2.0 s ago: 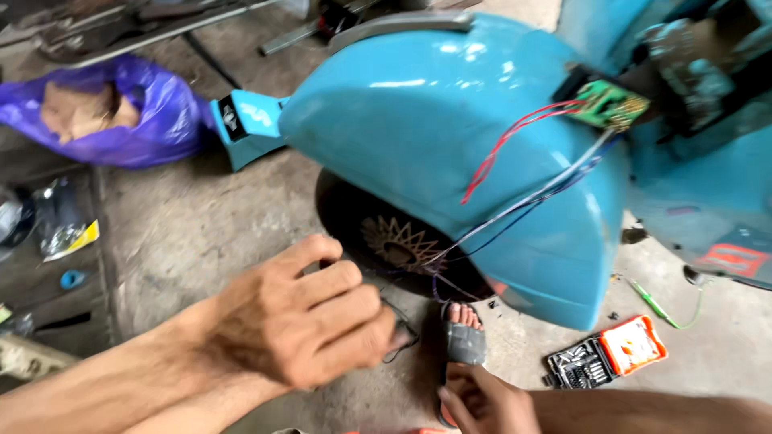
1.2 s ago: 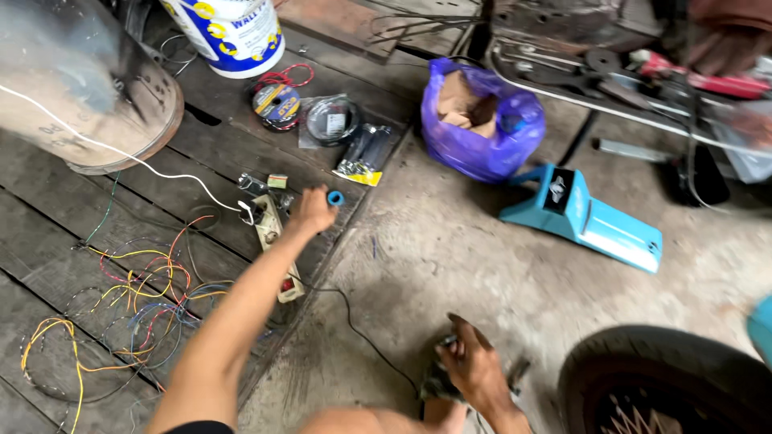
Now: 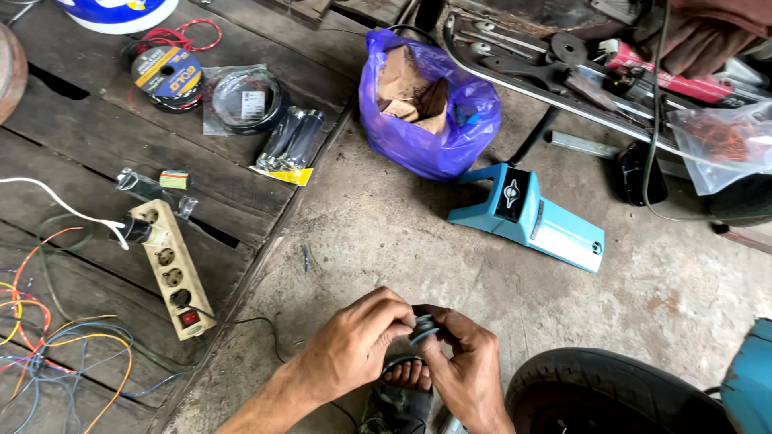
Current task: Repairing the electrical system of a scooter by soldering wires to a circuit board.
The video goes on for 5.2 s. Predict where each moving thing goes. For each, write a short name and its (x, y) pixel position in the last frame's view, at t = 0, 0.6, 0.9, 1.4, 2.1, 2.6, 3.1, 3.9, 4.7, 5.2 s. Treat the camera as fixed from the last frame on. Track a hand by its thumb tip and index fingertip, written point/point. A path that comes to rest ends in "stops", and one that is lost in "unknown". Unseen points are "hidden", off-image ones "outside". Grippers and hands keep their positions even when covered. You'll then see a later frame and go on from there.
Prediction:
small blue solder spool: (422, 330) (496, 347) (510, 322) (459, 312) (539, 429) outside outside outside hidden hidden
grey soldering gun: (464, 424) (464, 424) (464, 424) (464, 424) (460, 427) outside hidden hidden outside outside
left hand: (406, 327)/(409, 328) (348, 271)/(358, 265) (305, 246)/(308, 239) (325, 261)/(328, 256) (709, 422)/(729, 417) outside unknown
right hand: (417, 329)/(413, 308) (508, 339)/(480, 301) (495, 332)/(472, 304) (458, 308)/(454, 310) outside/(482, 429) outside unknown

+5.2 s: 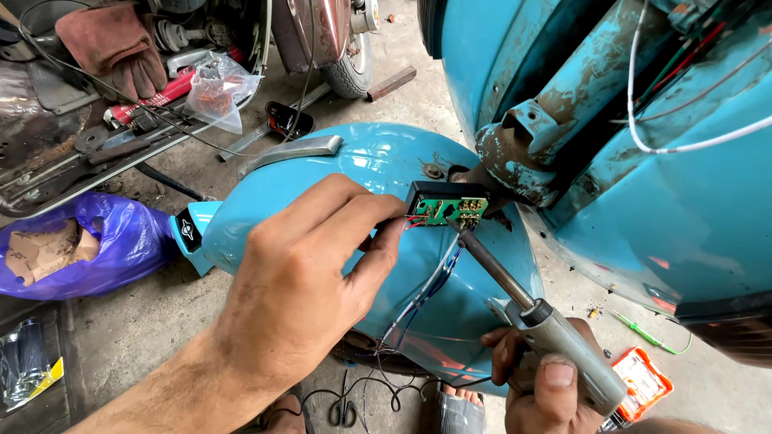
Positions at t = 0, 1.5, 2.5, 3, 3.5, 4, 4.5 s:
grey soldering gun: (557, 341) (557, 341) (545, 347) (541, 344) (569, 368) (595, 405) (658, 433)
green circuit board with wires: (449, 207) (449, 207) (449, 207) (449, 207) (449, 207) (450, 207) (420, 200)
left hand: (399, 221)/(402, 214) (385, 339)/(366, 277) (405, 242)/(393, 231) (402, 245)/(395, 231) (327, 217)/(332, 158) (361, 214)/(435, 174) (384, 260)/(403, 202)
right hand: (558, 359)/(521, 335) (553, 360)/(524, 342) (536, 361)/(508, 345) (528, 359)/(505, 338) (568, 386)/(530, 356) (609, 430)/(563, 367) outside/(597, 399)

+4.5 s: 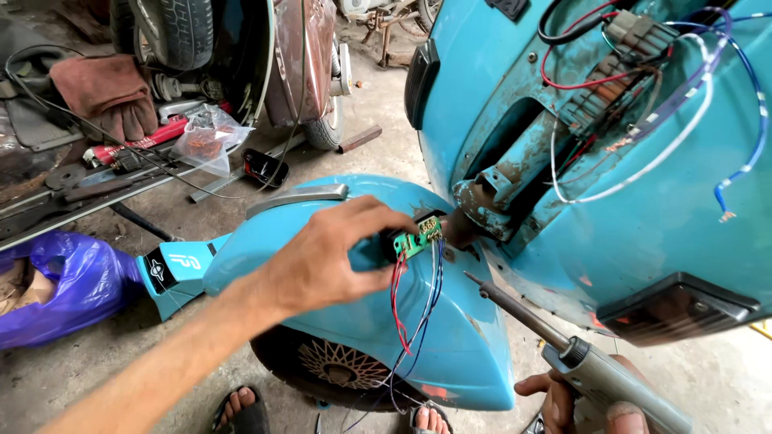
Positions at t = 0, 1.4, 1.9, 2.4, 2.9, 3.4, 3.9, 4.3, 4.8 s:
grey soldering gun: (594, 374) (494, 247) (495, 246) (497, 248) (498, 247) (498, 248) (497, 248) stops
green circuit board with wires: (416, 237) (429, 264) (426, 265) (428, 266) (429, 266) (430, 266) (429, 266) stops
left hand: (399, 280)/(415, 236) (392, 276)/(396, 265) (394, 280)/(393, 269) (394, 283)/(398, 273) (395, 287)/(399, 274) (393, 271)/(396, 268) (397, 301)/(398, 270) (376, 269)/(382, 265) (372, 270)/(374, 243)
right hand: (613, 399)/(556, 376) (445, 288)/(457, 239) (445, 284)/(451, 244) (447, 286)/(454, 242) (446, 286)/(454, 241) (445, 287)/(454, 247) (444, 288)/(454, 244) (439, 285)/(448, 250) (438, 291)/(449, 252)

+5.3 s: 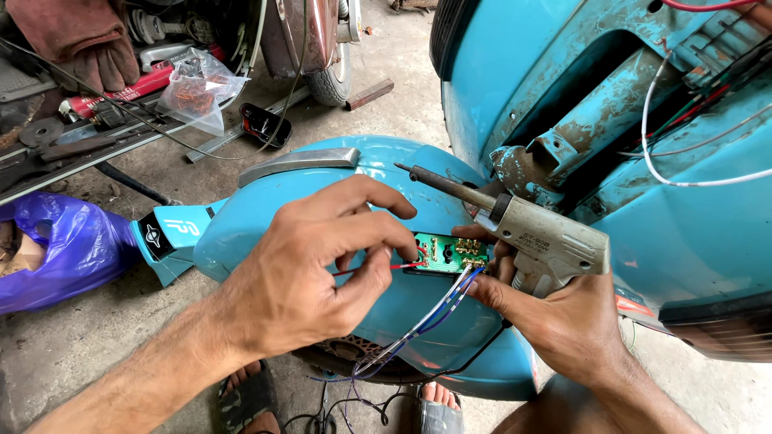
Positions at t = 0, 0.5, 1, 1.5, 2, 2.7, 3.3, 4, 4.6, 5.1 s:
grey soldering gun: (537, 233) (537, 232) (549, 241) (639, 266) (588, 271) (585, 272) (583, 275) (580, 278) stops
green circuit board with wires: (450, 253) (451, 254) (449, 248) (430, 250) stops
left hand: (383, 249)/(410, 265) (407, 276)/(418, 266) (409, 279)/(423, 258) (389, 270)/(396, 259) stops
right hand: (468, 279)/(480, 230) (465, 280)/(483, 229) (473, 287)/(492, 235) (687, 293)/(618, 310) (607, 280)/(571, 301) (601, 281)/(570, 302) (595, 286)/(564, 294) (588, 291)/(567, 314) (588, 293)/(553, 303) (592, 293)/(561, 308)

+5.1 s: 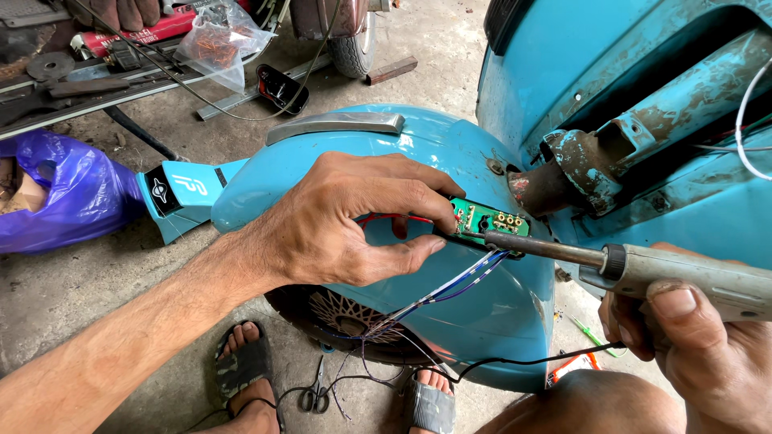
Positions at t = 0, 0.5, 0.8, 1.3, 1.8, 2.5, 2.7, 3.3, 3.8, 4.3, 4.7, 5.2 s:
grey soldering gun: (649, 271) (647, 270) (645, 269) (725, 241) (667, 241) (637, 249) (636, 250) (642, 249) (640, 250) (640, 252) (642, 251) (636, 250)
left hand: (435, 241)/(452, 232) (436, 241)/(453, 231) (438, 242)/(454, 232) (432, 244)/(446, 224) (428, 241)/(440, 226) (431, 243)/(440, 230) (431, 243)/(440, 230) (430, 244)/(439, 231) stops
right hand: (669, 283)/(615, 298) (664, 284)/(608, 295) (664, 283)/(608, 288) (721, 258)/(736, 333) (688, 285)/(732, 333) (654, 260)/(637, 303) (652, 259)/(634, 302) (677, 267)/(650, 296) (660, 271)/(628, 291) (658, 276)/(642, 301) (658, 277)/(645, 301) (652, 265)/(649, 310)

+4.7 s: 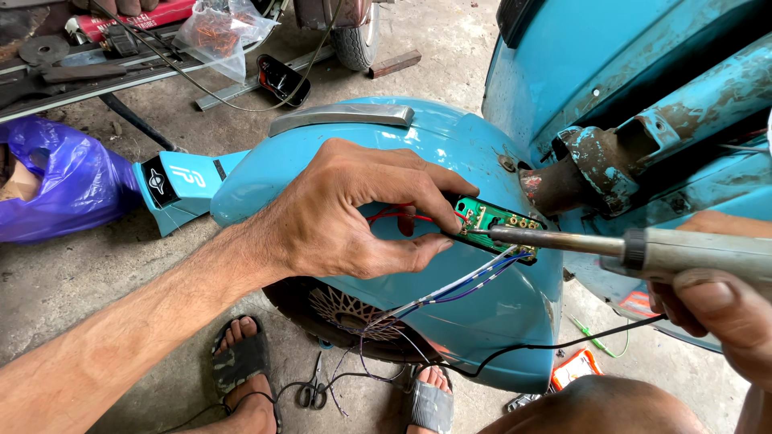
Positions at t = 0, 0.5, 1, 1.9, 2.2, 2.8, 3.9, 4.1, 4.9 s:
right hand: (687, 282)/(666, 306) (685, 270)/(673, 316) (690, 277)/(652, 291) (688, 266)/(655, 296) (692, 282)/(657, 294) (693, 285)/(658, 291) (710, 299)/(665, 284) (685, 296)/(654, 298) (683, 294)/(650, 298)

